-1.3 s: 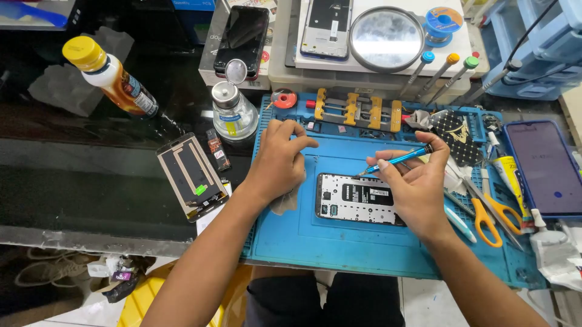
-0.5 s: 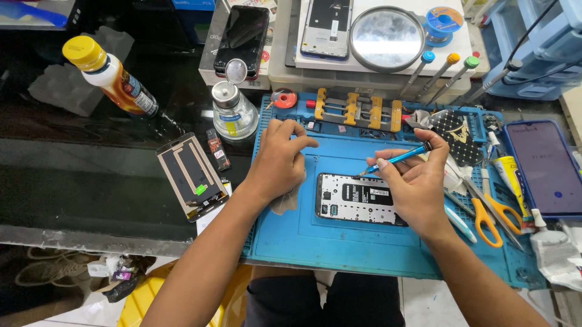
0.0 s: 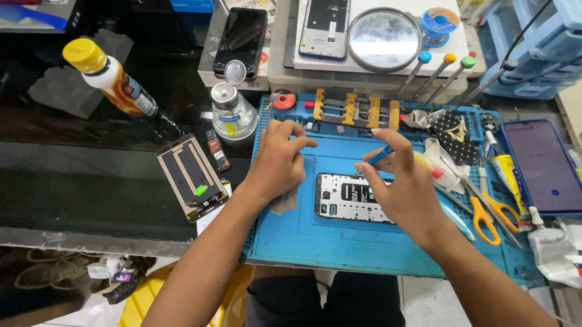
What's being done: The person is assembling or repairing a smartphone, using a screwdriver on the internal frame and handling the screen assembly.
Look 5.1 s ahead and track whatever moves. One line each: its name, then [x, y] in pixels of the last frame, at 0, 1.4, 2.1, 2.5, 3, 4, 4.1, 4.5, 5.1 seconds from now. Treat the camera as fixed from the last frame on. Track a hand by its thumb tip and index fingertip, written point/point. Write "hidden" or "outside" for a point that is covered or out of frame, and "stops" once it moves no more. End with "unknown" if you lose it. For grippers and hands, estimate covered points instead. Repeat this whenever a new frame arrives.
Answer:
left hand: [290, 151]/[315, 149] [321, 182]/[318, 172] [318, 186]/[316, 175] [318, 186]/[317, 176] [318, 186]/[317, 176] [319, 186]/[317, 175] [318, 186]/[317, 176] [319, 186]/[317, 176] [300, 152]/[309, 154]
right hand: [360, 165]/[377, 133] [365, 165]/[363, 133] [361, 165]/[361, 133] [360, 166]/[357, 135] [363, 169]/[359, 138] [354, 167]/[358, 134] [358, 168]/[356, 134] [360, 168]/[358, 137] [362, 158]/[373, 116]

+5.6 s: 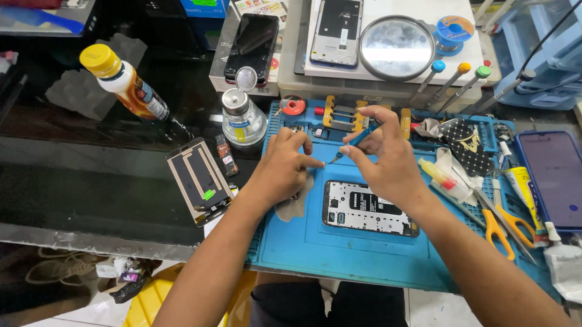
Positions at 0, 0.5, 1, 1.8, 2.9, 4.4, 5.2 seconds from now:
blue precision screwdriver: [356, 140] [358, 138] [370, 142] [370, 141] [369, 141] [417, 165] [402, 165]
left hand: [300, 161]/[318, 169] [302, 162]/[318, 167] [328, 172]/[328, 162] [328, 168]/[329, 165] [327, 166]/[325, 165] [339, 191]/[335, 176] [337, 191]/[333, 175]
right hand: [348, 150]/[364, 111] [348, 147]/[368, 107] [359, 145]/[388, 107] [357, 144]/[386, 107] [355, 146]/[383, 108] [400, 173]/[434, 136] [386, 185]/[412, 139]

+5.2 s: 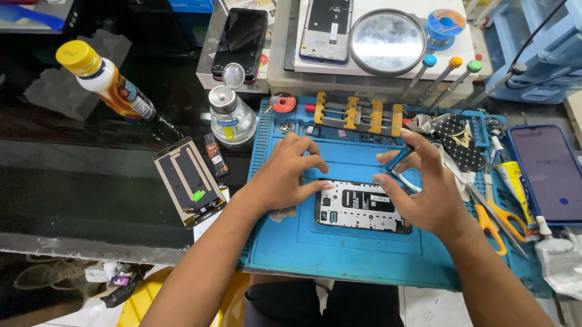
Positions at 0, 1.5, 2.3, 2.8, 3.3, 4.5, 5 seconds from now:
left hand: [329, 189]/[325, 174] [325, 174]/[321, 170] [318, 159]/[316, 160] [316, 155]/[315, 157] [316, 154]/[315, 156] [316, 154]/[314, 156] [301, 148]/[311, 147]
right hand: [378, 183]/[403, 135] [380, 174]/[402, 141] [380, 175]/[401, 141] [379, 177]/[392, 144] [376, 177]/[393, 137] [377, 178]/[398, 143] [383, 174]/[414, 126]

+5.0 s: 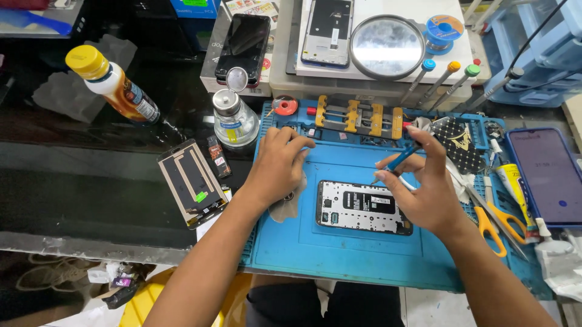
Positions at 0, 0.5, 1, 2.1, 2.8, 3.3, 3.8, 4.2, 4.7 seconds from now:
blue precision screwdriver: [396, 162] [361, 139] [356, 141] [406, 199] [404, 201] [400, 207] [390, 217] stops
left hand: [303, 150]/[313, 149] [291, 143]/[309, 143] [291, 144]/[309, 144] [297, 146]/[310, 145] stops
right hand: [384, 175]/[413, 128] [346, 151]/[383, 102] [343, 153]/[374, 107] [393, 214]/[423, 170] [391, 216]/[417, 172] [385, 223]/[409, 185] [375, 236]/[401, 203] [386, 233]/[399, 196] [388, 228]/[397, 198]

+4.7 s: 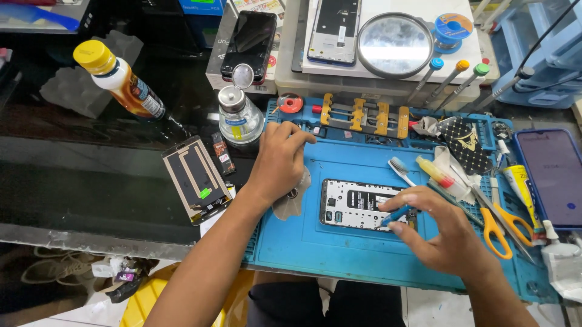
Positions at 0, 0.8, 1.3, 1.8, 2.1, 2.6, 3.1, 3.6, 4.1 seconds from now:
blue precision screwdriver: [394, 216] [397, 213] [396, 213] [396, 212] [395, 213] [396, 212] [395, 214] [401, 193] [352, 139]
left hand: [300, 144]/[314, 142] [300, 144]/[314, 142] [300, 144]/[313, 142] [300, 143]/[313, 142] [300, 143]/[312, 142] [299, 143]/[312, 142] [299, 143]/[313, 141] [301, 143]/[313, 143] [304, 149]/[317, 164]
right hand: [393, 227]/[404, 197] [391, 226]/[405, 193] [392, 227]/[403, 194] [391, 227]/[402, 194] [391, 228]/[403, 193] [390, 229]/[402, 194] [386, 233]/[403, 193] [387, 213]/[413, 161] [342, 149]/[367, 104]

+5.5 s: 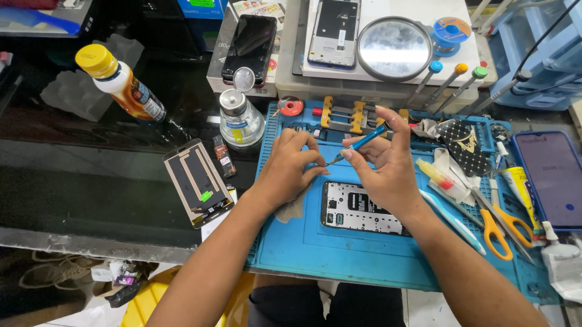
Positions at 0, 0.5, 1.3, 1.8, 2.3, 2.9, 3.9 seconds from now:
blue precision screwdriver: [360, 144] [358, 145] [401, 175] [444, 204] [434, 214] [432, 221] [435, 221]
left hand: [323, 168]/[320, 167] [324, 168]/[320, 167] [319, 160]/[319, 163] [320, 159]/[323, 152] stops
right hand: [348, 153]/[378, 109] [344, 155]/[375, 111] [390, 190]/[428, 135] [422, 217]/[462, 178] [416, 228]/[453, 197] [411, 235]/[452, 204] [409, 234]/[459, 206]

